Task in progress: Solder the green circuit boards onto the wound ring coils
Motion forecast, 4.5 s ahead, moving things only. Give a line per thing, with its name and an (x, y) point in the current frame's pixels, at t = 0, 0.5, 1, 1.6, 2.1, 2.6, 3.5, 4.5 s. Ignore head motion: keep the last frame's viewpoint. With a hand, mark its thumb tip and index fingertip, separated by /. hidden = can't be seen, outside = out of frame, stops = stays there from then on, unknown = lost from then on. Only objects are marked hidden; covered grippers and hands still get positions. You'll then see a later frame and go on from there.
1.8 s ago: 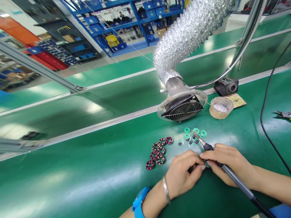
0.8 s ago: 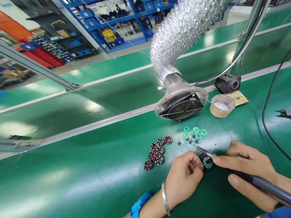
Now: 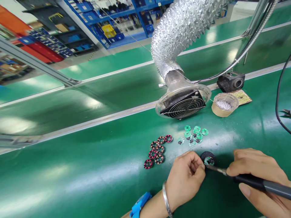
soldering iron: (255, 183) (256, 172) (230, 172) (232, 178) (231, 180) (262, 191) (262, 190) (235, 171)
left hand: (200, 168)/(202, 172) (203, 170)/(203, 167) (211, 168)/(208, 162) (206, 167)/(206, 172) (202, 167)/(203, 174) (201, 167)/(203, 172) (200, 167)/(202, 173) (204, 167)/(204, 164)
right hand: (240, 177)/(230, 180) (239, 171)/(227, 163) (215, 164)/(206, 159) (218, 170)/(206, 169) (220, 171)/(206, 171) (246, 189)/(233, 186) (248, 188)/(234, 184) (218, 166)/(209, 160)

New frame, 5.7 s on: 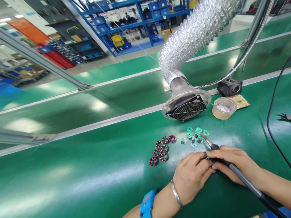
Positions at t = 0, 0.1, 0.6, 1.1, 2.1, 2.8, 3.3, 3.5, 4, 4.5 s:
soldering iron: (231, 166) (231, 165) (230, 160) (231, 159) (230, 160) (236, 161) (225, 162) (224, 162) (230, 161) (235, 170)
ring coil with green board: (209, 159) (210, 159) (199, 179) stops
wound ring coil: (172, 139) (172, 139) (172, 139) (177, 142) (208, 158) (210, 160) (209, 159) (209, 159) (210, 158) hidden
round green circuit board: (183, 141) (183, 141) (183, 141) (183, 141) (183, 141) (183, 141) (185, 141) (185, 141) (185, 141) (209, 154)
left hand: (213, 168)/(212, 165) (213, 167)/(212, 166) (203, 191)/(201, 184) (177, 145)/(178, 138) (214, 168)/(205, 158) (212, 167)/(211, 161) (198, 154)/(198, 158) (184, 143)/(188, 137) (185, 143)/(184, 144) (212, 156)/(205, 160)
right hand: (216, 162)/(208, 155) (217, 164)/(208, 155) (217, 156)/(209, 150) (219, 154)/(211, 147) (219, 152)/(211, 150) (219, 159)/(217, 158) (212, 161)/(208, 155) (214, 161)/(209, 157) (216, 162)/(210, 154) (215, 162)/(212, 160)

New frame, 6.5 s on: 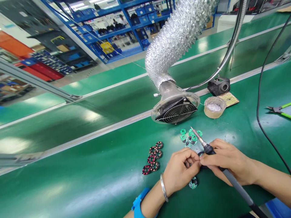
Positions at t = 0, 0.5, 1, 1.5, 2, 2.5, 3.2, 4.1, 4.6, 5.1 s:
soldering iron: (223, 169) (227, 167) (243, 178) (241, 178) (240, 168) (220, 165) (219, 171) (240, 168) (239, 168) (242, 168)
right hand: (212, 164)/(202, 164) (215, 165)/(203, 161) (229, 177)/(219, 173) (227, 177)/(217, 174) (227, 167)/(215, 157) (209, 158)/(198, 157) (211, 166)/(197, 163) (230, 171)/(218, 168) (230, 171)/(218, 168) (232, 170)/(221, 169)

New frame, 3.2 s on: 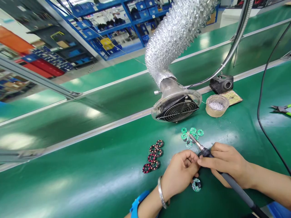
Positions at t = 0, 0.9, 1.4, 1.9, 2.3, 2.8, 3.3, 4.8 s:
soldering iron: (221, 172) (243, 170) (243, 170) (246, 171) (249, 166) (237, 159) (223, 163) (243, 172)
left hand: (201, 163)/(198, 165) (200, 164)/(199, 166) (200, 164)/(200, 166) (200, 164)/(200, 166) (200, 164)/(200, 166) (209, 168)/(206, 156) (204, 166)/(204, 167) (198, 166)/(200, 170)
right hand: (212, 166)/(198, 163) (233, 172)/(221, 169) (233, 173)/(220, 169) (235, 171)/(223, 170) (236, 168)/(226, 164) (219, 153)/(211, 147) (211, 159)/(201, 157) (232, 173)/(216, 165)

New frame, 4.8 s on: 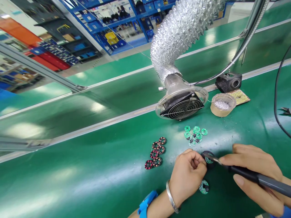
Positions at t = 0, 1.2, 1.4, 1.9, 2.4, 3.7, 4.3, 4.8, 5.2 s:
soldering iron: (251, 176) (254, 178) (256, 177) (266, 144) (256, 137) (231, 166) (231, 160) (229, 167) (231, 165)
ring coil with green board: (204, 187) (204, 187) (204, 187) (204, 187) (204, 187) (204, 187) (204, 187) (204, 187) (201, 196)
wound ring coil: (209, 159) (209, 159) (209, 159) (209, 159) (209, 159) (208, 164) (211, 164) (200, 190) (202, 202)
round green circuit board: (209, 159) (209, 159) (209, 159) (209, 159) (209, 159) (209, 163) (211, 163) (201, 189) (203, 202)
left hand: (201, 165)/(203, 169) (202, 164)/(203, 169) (201, 164)/(204, 169) (201, 165)/(204, 167) (202, 163)/(205, 165) (206, 160)/(202, 157) (212, 165)/(213, 164) (193, 182)/(192, 180) (207, 202)/(197, 182)
right hand: (238, 176)/(222, 166) (240, 175)/(228, 176) (241, 176)/(228, 175) (244, 138)/(240, 126) (243, 129)/(238, 119) (215, 162)/(208, 157) (216, 163)/(208, 150) (219, 160)/(208, 158) (221, 160)/(211, 158)

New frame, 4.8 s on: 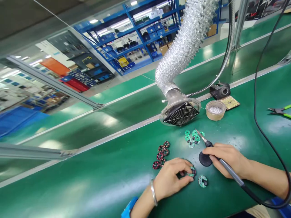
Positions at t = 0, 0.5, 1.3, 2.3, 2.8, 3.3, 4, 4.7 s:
soldering iron: (221, 161) (224, 160) (222, 156) (222, 160) (224, 155) (220, 168) (220, 159) (223, 159)
ring coil with green board: (203, 181) (197, 183) (142, 111) stops
wound ring coil: (192, 173) (193, 181) (139, 113) stops
round green circuit board: (192, 171) (193, 179) (139, 112) stops
wound ring coil: (166, 145) (166, 145) (166, 145) (189, 161) (206, 159) (205, 158) stops
left hand: (193, 178)/(192, 177) (206, 197)/(198, 180) (154, 121)/(149, 117) (193, 166)/(193, 156) (203, 163)/(209, 155) (198, 160)/(199, 165) (192, 147)/(193, 141) (193, 150)/(196, 148)
right hand: (214, 157)/(204, 155) (216, 157)/(206, 155) (217, 158)/(208, 154) (214, 155)/(206, 156) (215, 151)/(206, 148) (211, 164)/(205, 164) (212, 160)/(205, 154) (210, 158)/(205, 155)

